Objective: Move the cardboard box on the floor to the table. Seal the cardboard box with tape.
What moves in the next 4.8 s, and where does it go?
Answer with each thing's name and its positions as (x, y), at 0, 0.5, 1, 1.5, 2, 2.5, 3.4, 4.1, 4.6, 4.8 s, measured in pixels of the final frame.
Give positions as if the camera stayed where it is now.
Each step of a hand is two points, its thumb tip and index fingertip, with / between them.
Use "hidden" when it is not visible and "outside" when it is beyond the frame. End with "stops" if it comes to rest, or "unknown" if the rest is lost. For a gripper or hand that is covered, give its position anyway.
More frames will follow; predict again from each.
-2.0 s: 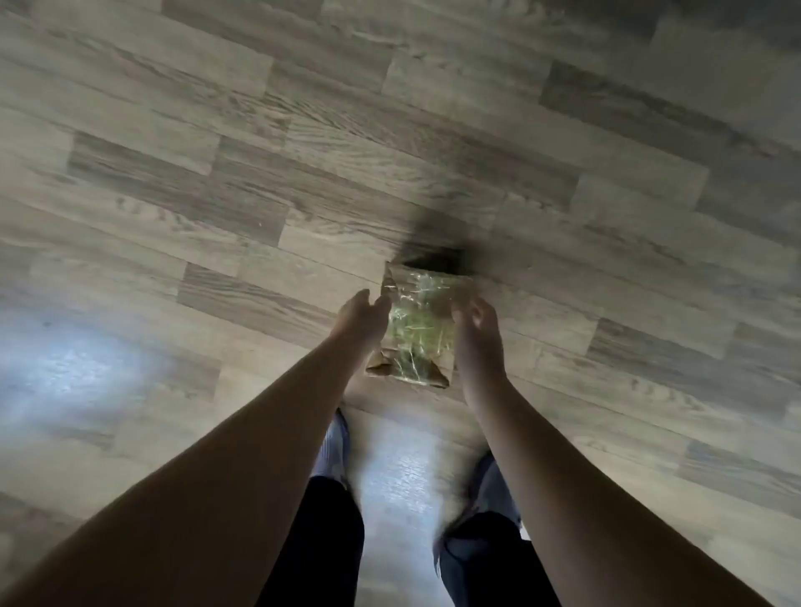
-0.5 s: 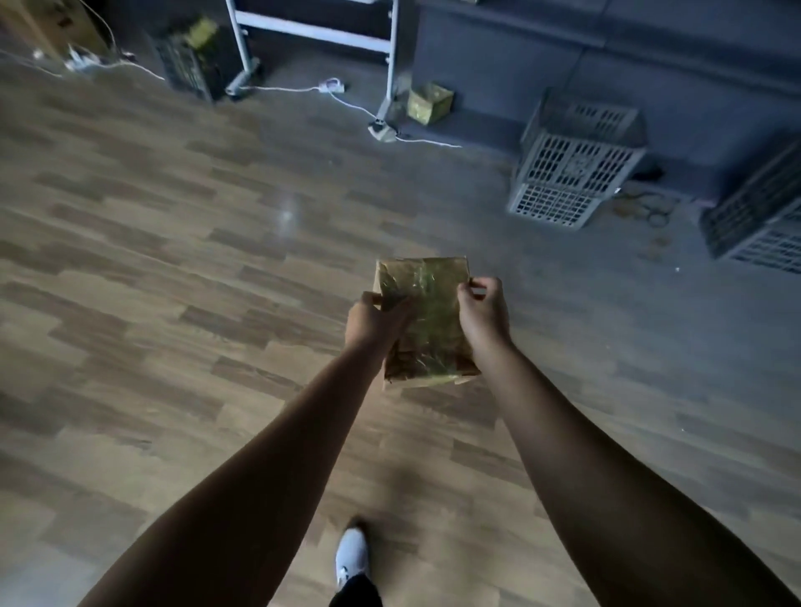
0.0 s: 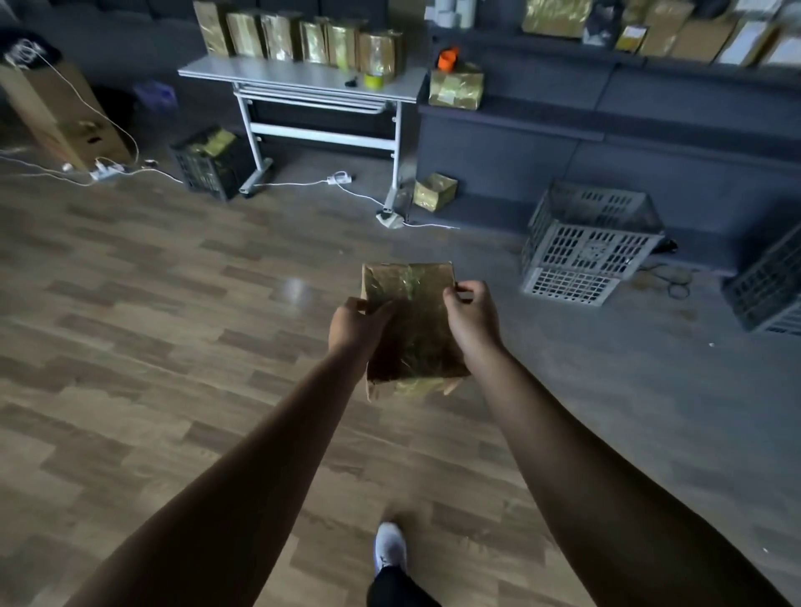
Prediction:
small taped cardboard box: (414, 328) (332, 193) (265, 119) (279, 75) (290, 43) (293, 29) (302, 54) (302, 62) (305, 54) (304, 53)
left hand: (396, 300)/(374, 304) (314, 167)/(300, 179) (248, 93)/(248, 106) (264, 55)/(262, 67) (278, 27)/(279, 37) (283, 15)/(283, 24) (296, 44)/(294, 47) (292, 52)/(292, 57) (299, 42)/(297, 46) (298, 45)/(296, 46)
right hand: (448, 286)/(456, 285) (354, 160)/(361, 163) (285, 89)/(289, 99) (292, 49)/(297, 56) (303, 24)/(307, 31) (306, 13)/(308, 21) (316, 46)/(315, 51) (311, 47)/(314, 58) (312, 44)/(316, 49) (316, 43)/(313, 46)

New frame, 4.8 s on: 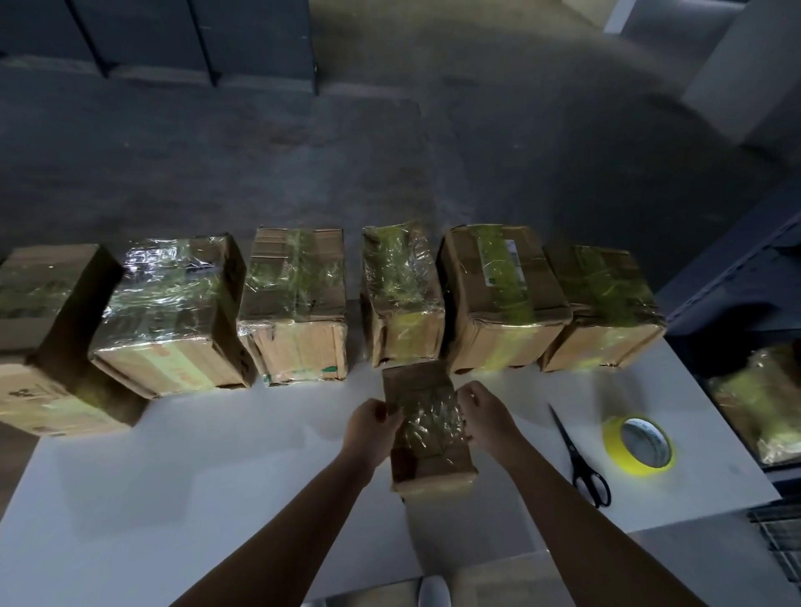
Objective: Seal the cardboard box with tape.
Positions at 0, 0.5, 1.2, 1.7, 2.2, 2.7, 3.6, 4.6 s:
small taped cardboard box: (428, 428) (420, 431) (427, 429) (446, 430) (440, 435) stops
yellow tape roll: (638, 446) (638, 446) (638, 446) (638, 446) (638, 446) (638, 446) (637, 444) (552, 401)
left hand: (400, 410)/(397, 416) (382, 409)/(377, 412) (396, 423)/(394, 417) (411, 398)/(410, 416) (414, 414)/(387, 400) (472, 404)/(476, 391) (611, 440)/(625, 442) (574, 413)/(535, 396)
right hand: (460, 391)/(454, 404) (445, 405)/(464, 423) (463, 391)/(465, 412) (463, 397)/(474, 393) (458, 397)/(464, 402) (511, 402)/(509, 417) (651, 441)/(640, 445) (591, 399)/(603, 388)

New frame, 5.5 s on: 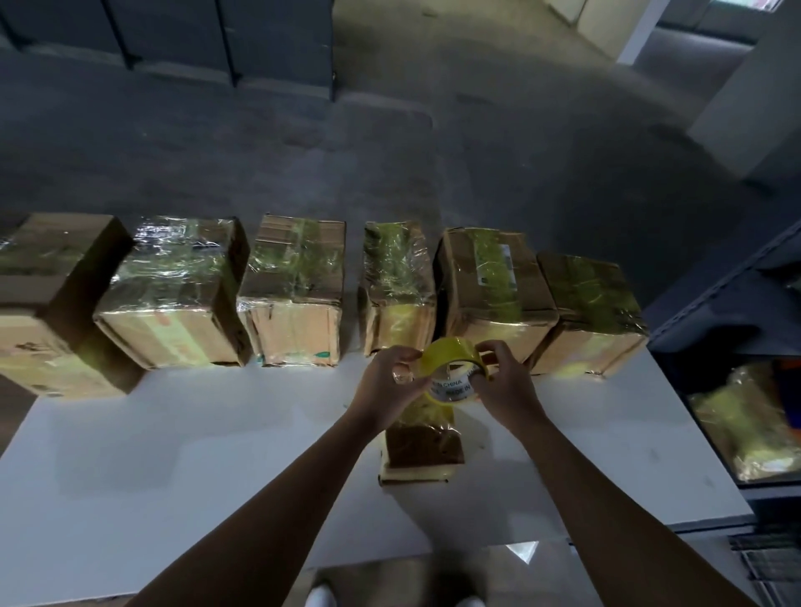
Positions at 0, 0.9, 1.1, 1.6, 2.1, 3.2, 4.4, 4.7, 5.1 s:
small taped cardboard box: (421, 432) (421, 432) (421, 432) (421, 432) (421, 432) (418, 419) (428, 418) stops
yellow tape roll: (452, 370) (458, 353) (454, 348) (450, 347) (443, 362) (422, 370) (437, 371) (451, 366) (454, 368)
left hand: (430, 380)/(418, 354) (407, 365)/(406, 366) (409, 347)/(414, 366) (414, 352)/(416, 360) (374, 369)/(372, 374) (393, 376)/(396, 398) (388, 375)/(384, 388) (391, 371)/(382, 383) (408, 372)/(384, 374)
right hand: (473, 373)/(475, 349) (475, 351)/(473, 323) (468, 346)/(466, 325) (458, 347)/(462, 331) (444, 367)/(441, 348) (411, 384)/(419, 354) (443, 382)/(434, 346) (444, 369)/(440, 330) (456, 380)/(452, 342)

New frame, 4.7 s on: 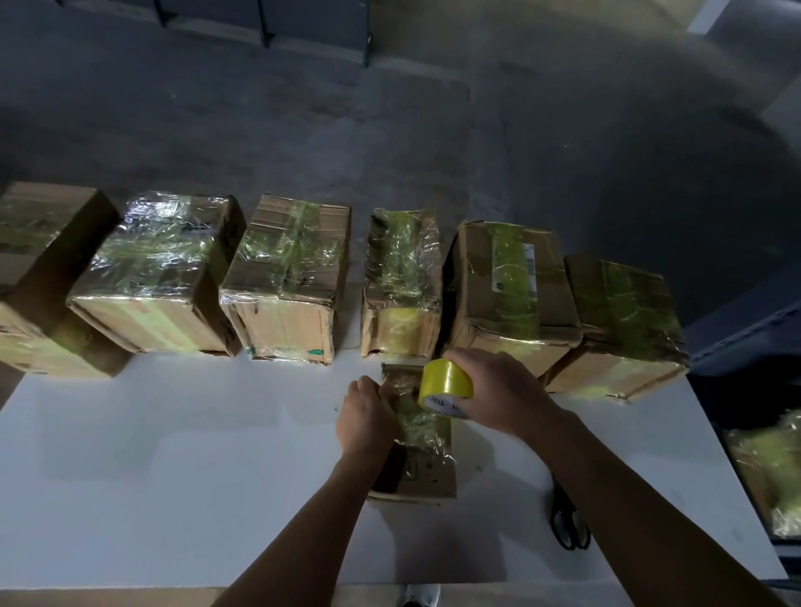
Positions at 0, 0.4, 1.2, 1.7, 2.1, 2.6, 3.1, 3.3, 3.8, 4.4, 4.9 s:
small taped cardboard box: (416, 438) (420, 440) (425, 431) (398, 421) (398, 437) (398, 433) (407, 433) (408, 432) (395, 427) (380, 423) (373, 424)
yellow tape roll: (447, 388) (450, 389) (474, 402) (449, 380) (395, 384) (425, 388) (445, 389) (474, 402) (469, 411) (414, 364) (408, 370)
left hand: (383, 381)/(374, 392) (402, 384)/(377, 382) (447, 444)/(421, 409) (403, 421)/(403, 371) (373, 429)/(376, 381) (382, 443)/(370, 388) (402, 443)/(391, 401) (413, 438)/(398, 396) (458, 440)/(419, 380) (381, 407)/(383, 344) (363, 406)/(378, 359)
right hand: (439, 390)/(439, 344) (451, 402)/(452, 358) (461, 412)/(461, 375) (434, 394)/(438, 346) (403, 400)/(390, 355) (427, 400)/(418, 354) (431, 407)/(433, 359) (469, 419)/(460, 376) (477, 418)/(462, 379) (414, 377)/(408, 335) (421, 376)/(400, 326)

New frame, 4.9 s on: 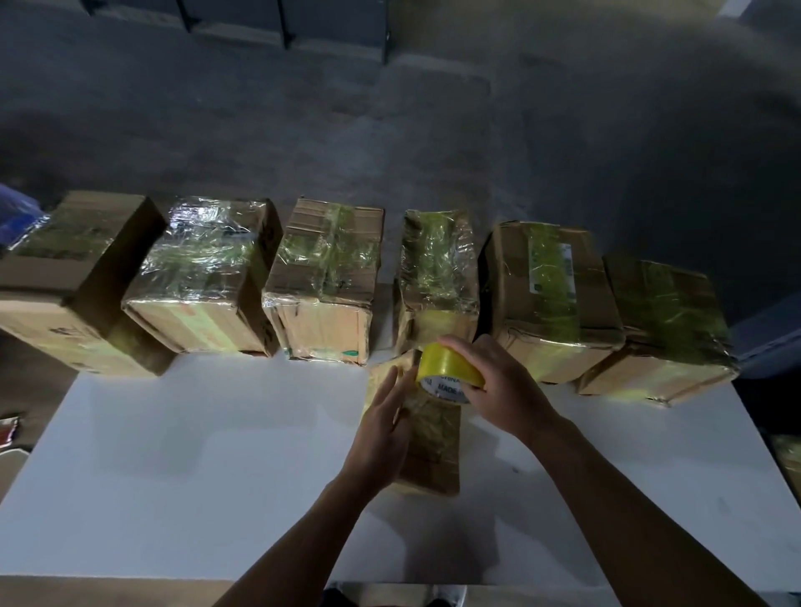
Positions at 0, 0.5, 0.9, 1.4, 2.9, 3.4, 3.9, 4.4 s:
small taped cardboard box: (419, 428) (414, 426) (395, 429) (396, 423) (410, 440) (414, 433) stops
yellow tape roll: (449, 373) (455, 379) (417, 375) (424, 375) (406, 381) (440, 386) (461, 394) (471, 401)
left hand: (404, 409)/(420, 362) (390, 409)/(409, 363) (377, 424)/(383, 373) (396, 405)/(397, 358) (381, 413)/(386, 371) (393, 423)/(396, 368) (400, 415)/(397, 368) (437, 430)/(433, 386)
right hand: (461, 379)/(442, 330) (465, 387)/(446, 341) (425, 398)/(417, 352) (423, 385)/(417, 338) (418, 405)/(403, 353) (441, 394)/(431, 347) (446, 408)/(444, 363) (469, 407)/(460, 362)

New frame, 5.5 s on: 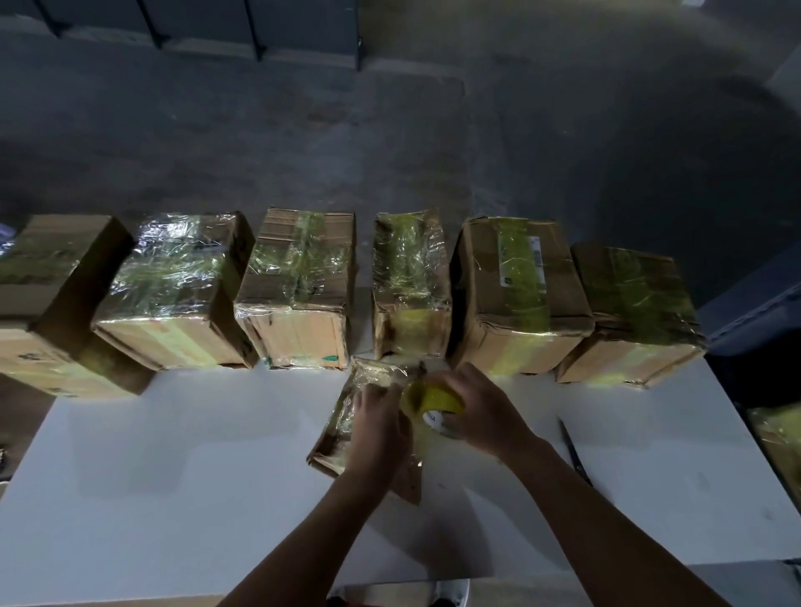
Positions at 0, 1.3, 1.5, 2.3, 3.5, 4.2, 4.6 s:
small taped cardboard box: (367, 428) (391, 427) (390, 421) (387, 412) (398, 408) (404, 423) (404, 423)
yellow tape roll: (439, 408) (403, 377) (441, 386) (464, 402) (446, 473) (455, 471) (455, 471)
black scissors: (578, 463) (578, 463) (578, 463) (578, 463) (578, 463) (657, 512) (663, 523)
left hand: (394, 420)/(403, 394) (380, 418)/(380, 366) (378, 415)/(375, 365) (430, 437)/(416, 382) (417, 447)/(440, 407) (581, 493)/(592, 479) (567, 499)/(574, 488)
right hand: (432, 415)/(427, 373) (412, 395)/(388, 342) (435, 394)/(423, 354) (455, 416)/(449, 380) (455, 434)/(459, 440) (591, 498)/(599, 486) (579, 495)/(583, 497)

